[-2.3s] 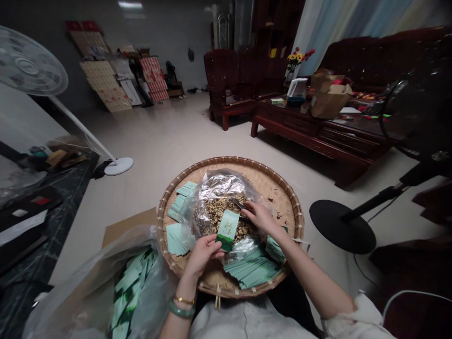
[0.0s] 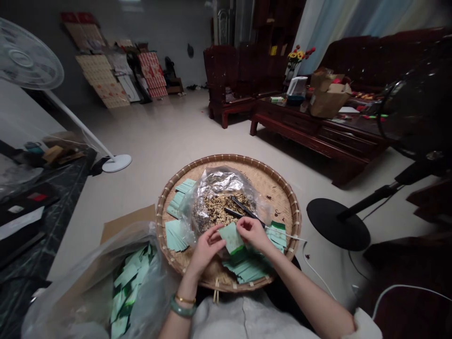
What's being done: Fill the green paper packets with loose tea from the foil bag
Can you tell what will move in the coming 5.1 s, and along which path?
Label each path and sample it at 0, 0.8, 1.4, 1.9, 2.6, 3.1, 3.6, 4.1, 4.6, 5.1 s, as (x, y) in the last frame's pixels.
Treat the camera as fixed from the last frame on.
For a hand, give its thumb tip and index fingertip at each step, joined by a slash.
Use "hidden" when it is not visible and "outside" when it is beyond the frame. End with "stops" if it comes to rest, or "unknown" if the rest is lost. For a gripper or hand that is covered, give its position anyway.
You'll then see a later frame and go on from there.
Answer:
green paper packet: (232, 240) (228, 245) (229, 246) (228, 246) (233, 252) (232, 252) (227, 238) (227, 234) stops
left hand: (226, 241)/(225, 227) (226, 241)/(228, 236) (227, 242)/(227, 237) (225, 243)/(228, 238) (226, 249)/(230, 239) (228, 252)/(231, 236) (224, 238)/(226, 236) (225, 236)/(225, 235) (224, 237)/(225, 234) (222, 236)/(222, 231)
right hand: (235, 228)/(236, 231) (231, 232)/(224, 220) (234, 233)/(227, 226) (232, 232)/(234, 242) (237, 238)/(236, 238) (236, 239)/(235, 242) (238, 232)/(232, 220) (240, 232)/(234, 220) (235, 231)/(236, 234) (237, 229)/(236, 233)

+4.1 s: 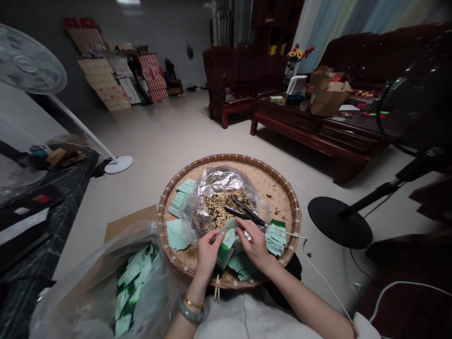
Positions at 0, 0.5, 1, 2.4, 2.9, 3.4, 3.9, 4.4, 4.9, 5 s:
green paper packet: (227, 232) (226, 231) (227, 230) (224, 234) (211, 229) (208, 229) (205, 228) (205, 227) (213, 220) (217, 219)
left hand: (225, 234)/(225, 233) (224, 234)/(225, 232) (222, 234)/(222, 229) (223, 239)/(224, 223) (213, 233)/(209, 221) (210, 233)/(205, 222) (207, 232)/(202, 221) (207, 232)/(202, 221) (214, 225)/(209, 213) (218, 223)/(214, 211)
right hand: (240, 230)/(234, 218) (234, 229)/(236, 231) (237, 227)/(235, 231) (227, 226)/(220, 235) (237, 239)/(229, 215) (227, 226)/(221, 224) (216, 221)/(208, 211) (214, 215)/(208, 211) (225, 206)/(219, 201) (227, 205)/(220, 200)

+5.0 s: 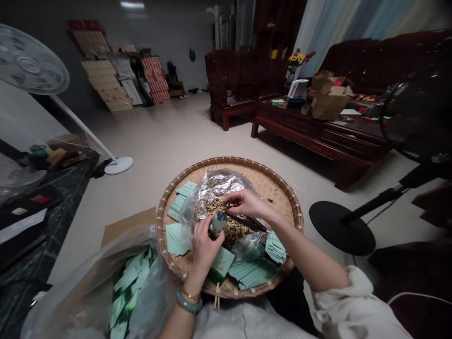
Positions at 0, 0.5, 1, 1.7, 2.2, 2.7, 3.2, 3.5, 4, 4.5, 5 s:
green paper packet: (218, 225) (221, 224) (221, 224) (206, 227) (209, 227) (216, 227) (218, 227) (219, 228) (219, 227) (225, 222) (227, 232)
left hand: (219, 229)/(215, 216) (223, 229)/(219, 215) (222, 228)/(219, 215) (210, 230)/(201, 220) (212, 231)/(205, 219) (219, 229)/(213, 216) (221, 230)/(215, 217) (222, 232)/(215, 213) (221, 231)/(212, 214) (217, 228)/(217, 235) (235, 246)/(233, 232)
right hand: (228, 211)/(222, 206) (234, 214)/(229, 215) (228, 213)/(215, 207) (230, 229)/(224, 227) (230, 220)/(226, 219) (220, 214)/(215, 212) (222, 217)/(216, 218) (221, 219)/(214, 218) (217, 234)/(216, 225) (235, 213)/(237, 215) (230, 237)/(231, 236)

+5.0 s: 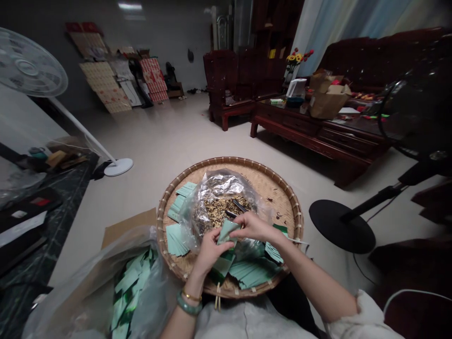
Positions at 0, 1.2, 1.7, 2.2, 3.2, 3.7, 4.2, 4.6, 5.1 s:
black handheld heat sealer: (242, 210) (242, 210) (242, 210) (247, 213) (238, 220) (239, 218) (243, 220) (243, 220) (248, 218)
green paper packet: (227, 232) (228, 238) (232, 245) (226, 232) (225, 234) (225, 233) (227, 232) (227, 234) (224, 230)
left hand: (235, 245)/(232, 232) (231, 233)/(234, 239) (243, 249)/(238, 244) (237, 239)/(233, 235) (236, 239)/(232, 236) (226, 230)/(229, 235) (227, 230)/(229, 235) (227, 231)/(230, 238) (223, 230)/(226, 237)
right hand: (230, 237)/(231, 236) (231, 227)/(229, 217) (222, 225)/(229, 232) (243, 221)/(244, 207) (236, 221)/(232, 218) (237, 219)/(234, 217) (241, 222)/(238, 219) (241, 222)/(239, 219) (244, 215)/(240, 214)

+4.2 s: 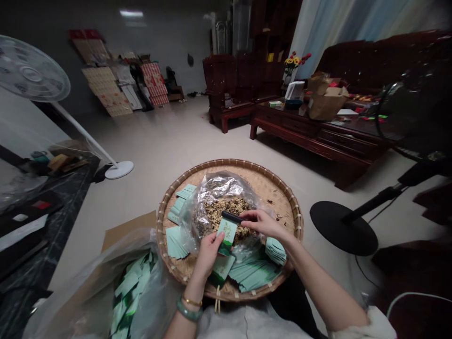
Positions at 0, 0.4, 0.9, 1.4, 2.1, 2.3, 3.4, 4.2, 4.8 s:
green paper packet: (222, 267) (222, 267) (222, 267) (222, 267) (220, 267) (218, 258) (223, 238) (227, 244) (218, 246)
left hand: (226, 232)/(229, 237) (226, 233)/(229, 240) (223, 232)/(226, 239) (229, 236)/(231, 241) (159, 244)/(176, 222) (198, 232)/(199, 223) (218, 238)/(217, 234) (217, 239)/(219, 234) (218, 250)/(219, 238)
right hand: (240, 224)/(237, 221) (240, 224)/(238, 221) (243, 217)/(239, 216) (234, 212)/(233, 215) (224, 241)/(229, 245) (225, 249)/(225, 250) (232, 230)/(232, 234) (235, 236)/(227, 243) (238, 224)/(230, 229)

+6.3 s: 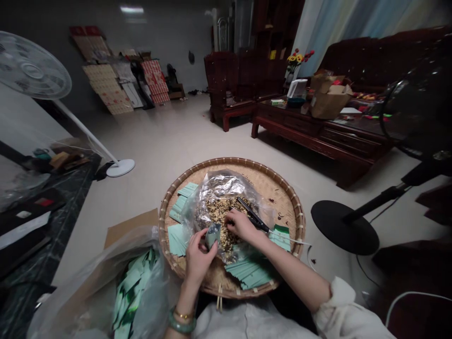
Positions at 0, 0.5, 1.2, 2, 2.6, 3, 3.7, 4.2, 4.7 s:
green paper packet: (212, 237) (212, 237) (214, 234) (221, 227) (206, 227) (208, 226) (215, 226) (218, 225) (218, 232)
left hand: (213, 241)/(208, 229) (214, 241)/(207, 229) (215, 240)/(209, 227) (224, 231)/(220, 219) (212, 230)/(202, 221) (213, 231)/(204, 221) (218, 231)/(212, 219) (219, 229)/(215, 218) (224, 234)/(217, 221)
right hand: (230, 225)/(225, 225) (229, 233)/(217, 222) (232, 220)/(227, 217) (229, 216)/(219, 214) (224, 228)/(223, 221) (223, 229)/(217, 223) (231, 210)/(227, 208) (226, 210)/(220, 208) (225, 230)/(223, 225)

